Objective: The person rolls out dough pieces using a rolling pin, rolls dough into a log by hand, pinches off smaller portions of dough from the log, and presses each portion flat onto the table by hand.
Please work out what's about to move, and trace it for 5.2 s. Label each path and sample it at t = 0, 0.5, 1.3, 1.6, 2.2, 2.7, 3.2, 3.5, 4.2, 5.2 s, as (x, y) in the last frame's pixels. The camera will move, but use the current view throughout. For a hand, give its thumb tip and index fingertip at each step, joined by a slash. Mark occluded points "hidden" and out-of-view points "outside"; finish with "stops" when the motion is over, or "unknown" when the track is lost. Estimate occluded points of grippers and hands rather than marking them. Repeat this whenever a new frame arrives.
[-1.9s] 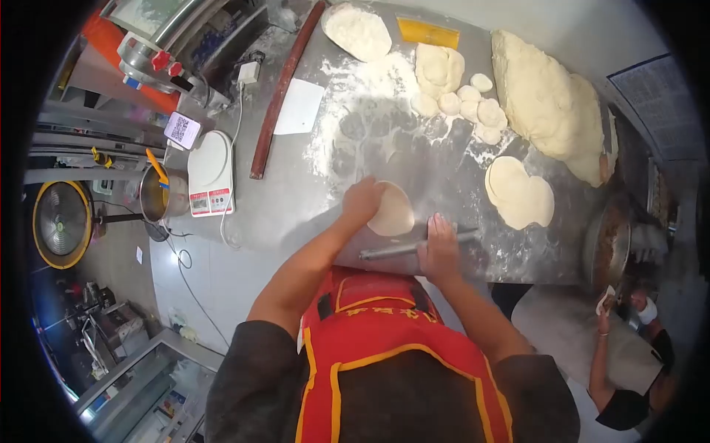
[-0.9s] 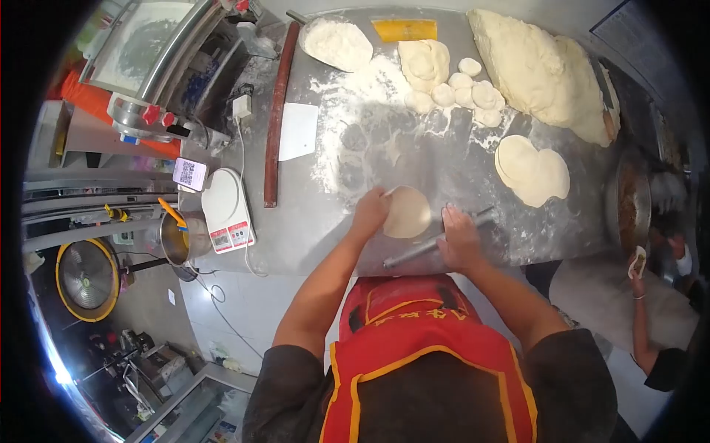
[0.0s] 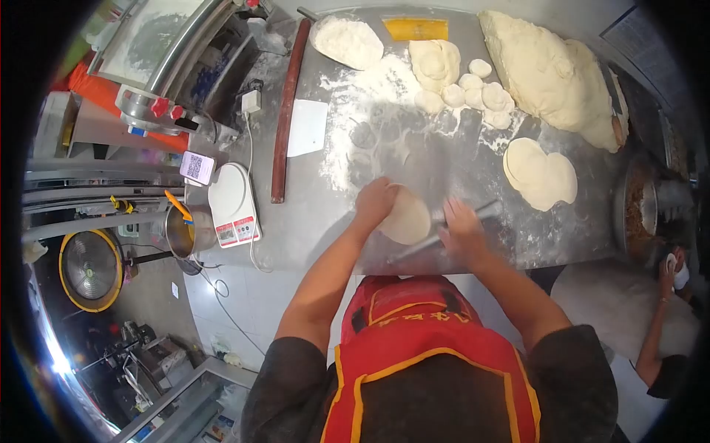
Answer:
metal rolling pin: (444, 233) (449, 236) (454, 244) (453, 244) (453, 243) (455, 245) (431, 229) (427, 196) (422, 225) (441, 215)
round dough piece: (404, 216) (408, 217) (524, 163) stops
round dough piece: (428, 102) (428, 102) (425, 173) (422, 184) (418, 201) (425, 194) (426, 205) (426, 205) (426, 205) (422, 198)
left hand: (396, 187)/(391, 188) (421, 202)/(416, 195) (426, 181)/(423, 161) (417, 185)/(416, 164) (440, 188)/(439, 165) (455, 190)/(452, 158) (407, 238)/(398, 213) (406, 182)/(388, 156) (405, 244)/(393, 218) (416, 190)/(411, 190)
right hand: (441, 230)/(447, 201) (442, 239)/(450, 209) (447, 254)/(453, 230) (447, 254)/(453, 230) (446, 253)/(452, 229) (447, 257)/(453, 231) (455, 238)/(458, 220) (451, 179)/(456, 154) (448, 237)/(452, 213) (424, 194)/(434, 170)

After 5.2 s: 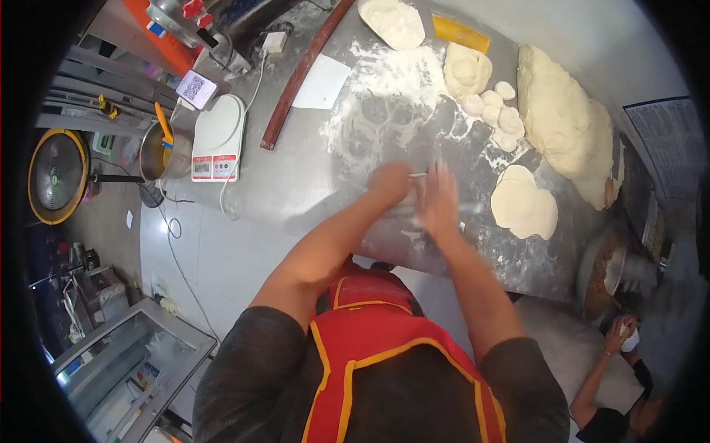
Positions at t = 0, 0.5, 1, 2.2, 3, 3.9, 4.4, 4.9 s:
metal rolling pin: (427, 209) (423, 215) (421, 218) (411, 206) (413, 223) (416, 207) (422, 237) (422, 238)
round dough piece: (412, 188) (404, 196) (402, 194) (394, 193) (377, 191) (377, 194) (500, 185) (500, 185)
round dough piece: (473, 104) (473, 104) (473, 104) (473, 104) (473, 104) (473, 104) (467, 99) (403, 166)
left hand: (410, 179)/(404, 177) (408, 181)/(399, 176) (399, 179)/(390, 177) (390, 179)/(382, 179) (376, 165)/(373, 164) (390, 178)/(384, 173) (483, 116)/(487, 101) (426, 180)/(428, 164)
right hand: (418, 184)/(434, 165) (418, 198)/(433, 178) (417, 206)/(430, 186) (411, 179)/(420, 158) (413, 220)/(423, 196) (407, 194)/(423, 168) (413, 250)/(422, 226) (412, 251)/(424, 230)

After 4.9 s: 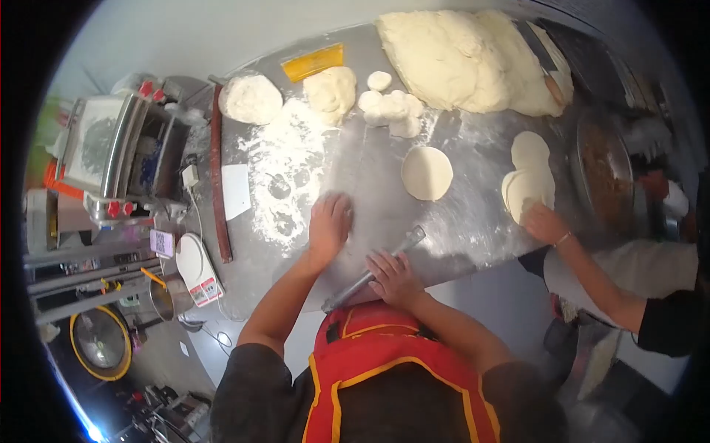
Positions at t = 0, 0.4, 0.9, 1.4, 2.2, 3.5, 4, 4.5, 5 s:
metal rolling pin: (374, 269) (374, 268) (353, 268) (339, 221) (339, 247) (366, 232) (365, 230) (360, 232) (359, 230)
round dough piece: (334, 213) (338, 212) (356, 236) (356, 236) (357, 235) (363, 214) (361, 214) (360, 218) (358, 219)
left hand: (348, 218)/(343, 203) (371, 200)/(357, 170) (340, 259)/(328, 239) (319, 202)/(302, 180) (333, 259)/(330, 237) (352, 219)/(342, 219) (350, 223)/(342, 221) (348, 224)/(342, 226) (346, 228)/(341, 226)
right hand: (373, 284)/(369, 262) (371, 286)/(368, 261) (379, 269)/(374, 249) (354, 194)/(355, 168) (362, 243)/(363, 219) (357, 201)/(360, 180) (346, 200)/(357, 175) (344, 201)/(355, 178) (340, 202)/(348, 178)

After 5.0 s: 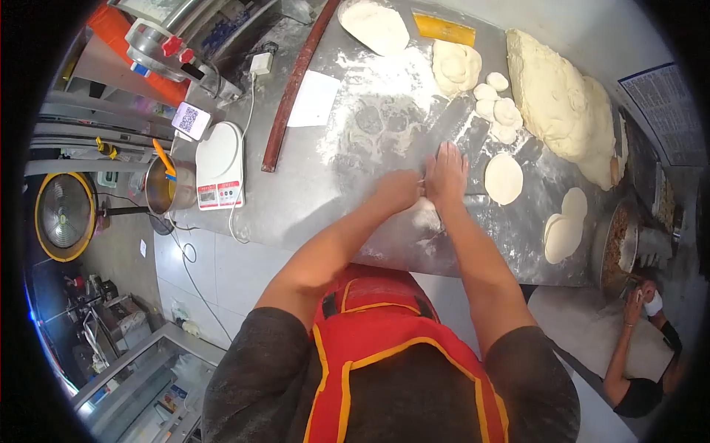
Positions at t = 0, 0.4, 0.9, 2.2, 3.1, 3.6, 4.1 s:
metal rolling pin: (433, 199) (426, 218) (424, 214) (423, 236) (436, 242) (433, 243) (430, 243)
round dough piece: (420, 188) (411, 200) (405, 198) (382, 206) (502, 179) stops
round dough piece: (506, 112) (506, 112) (506, 112) (506, 112) (492, 102) (395, 134) (409, 183)
left hand: (422, 192)/(412, 188) (409, 194)/(402, 191) (403, 190)/(392, 188) (379, 178)/(375, 180) (511, 115)/(514, 99) (405, 129)/(404, 121) (448, 179)/(448, 154)
right hand: (429, 165)/(445, 148) (427, 189)/(442, 169) (420, 185)/(437, 163) (421, 234)/(430, 205) (425, 254)/(436, 230) stops

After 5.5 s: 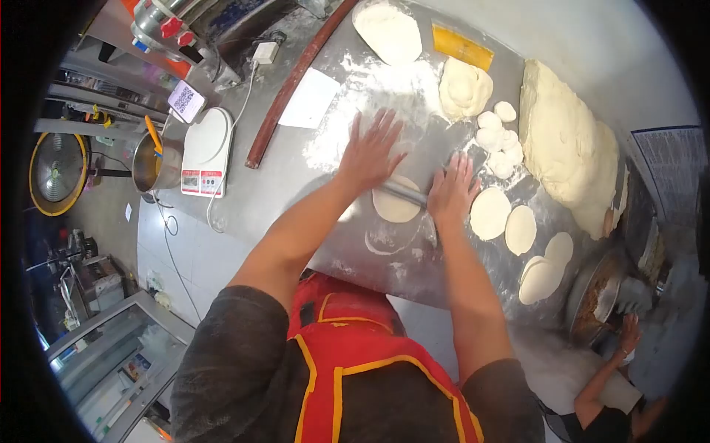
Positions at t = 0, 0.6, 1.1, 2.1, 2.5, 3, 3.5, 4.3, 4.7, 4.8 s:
metal rolling pin: (404, 192) (382, 232) (396, 269) (381, 262) (404, 237) (406, 235) (400, 241) (397, 218) (392, 235) (398, 211)
round dough piece: (397, 199) (397, 199) (401, 212) (402, 216) (406, 208) (392, 210) (383, 213) (380, 205) (368, 214) (380, 201)
left hand: (403, 153)/(400, 120) (363, 228)/(356, 198) (386, 215)/(388, 200) (393, 204)/(391, 202) (395, 207)/(393, 206) (391, 198)/(383, 196) (385, 197)/(376, 192) (388, 202)/(378, 197) (364, 200)/(361, 196) (383, 196)/(376, 190)
right hand: (439, 173)/(459, 155) (400, 253)/(414, 232) (412, 272)/(423, 252) (404, 256)/(414, 233) (406, 214)/(420, 193) (405, 210)/(422, 191) (398, 225)/(415, 203) (395, 181)/(413, 164) (390, 212)/(410, 191) (396, 178)/(407, 161)

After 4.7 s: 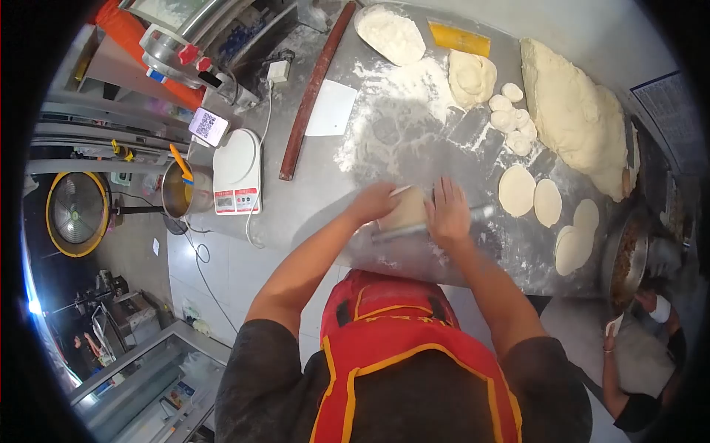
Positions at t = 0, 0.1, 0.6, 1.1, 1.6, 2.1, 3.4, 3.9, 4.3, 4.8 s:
metal rolling pin: (430, 224) (432, 200) (436, 200) (443, 250) (449, 250) (448, 249) (437, 183) (427, 223) (439, 256) (454, 234)
round dough piece: (403, 209) (412, 196) (409, 199) (517, 196) (526, 198) stops
round dough piece: (518, 143) (518, 143) (518, 143) (518, 143) (459, 173) (421, 193) (425, 200) (425, 200) (407, 203) (424, 214)
left hand: (399, 195)/(394, 192) (416, 188)/(408, 184) (405, 196)/(398, 189) (518, 182)/(519, 171) (472, 183)/(477, 177) (452, 190)/(449, 161) (432, 150)/(421, 120) (406, 227)/(398, 199) (397, 191)/(389, 178) (424, 219)/(414, 208)
right hand: (425, 202)/(441, 180) (425, 170)/(433, 152) (420, 165)/(436, 146) (434, 264)/(442, 239) (436, 266)/(445, 241) (434, 263)/(444, 241) (464, 160)/(477, 142) (444, 237)/(456, 220) (467, 261)/(471, 246) (447, 211)/(461, 197)

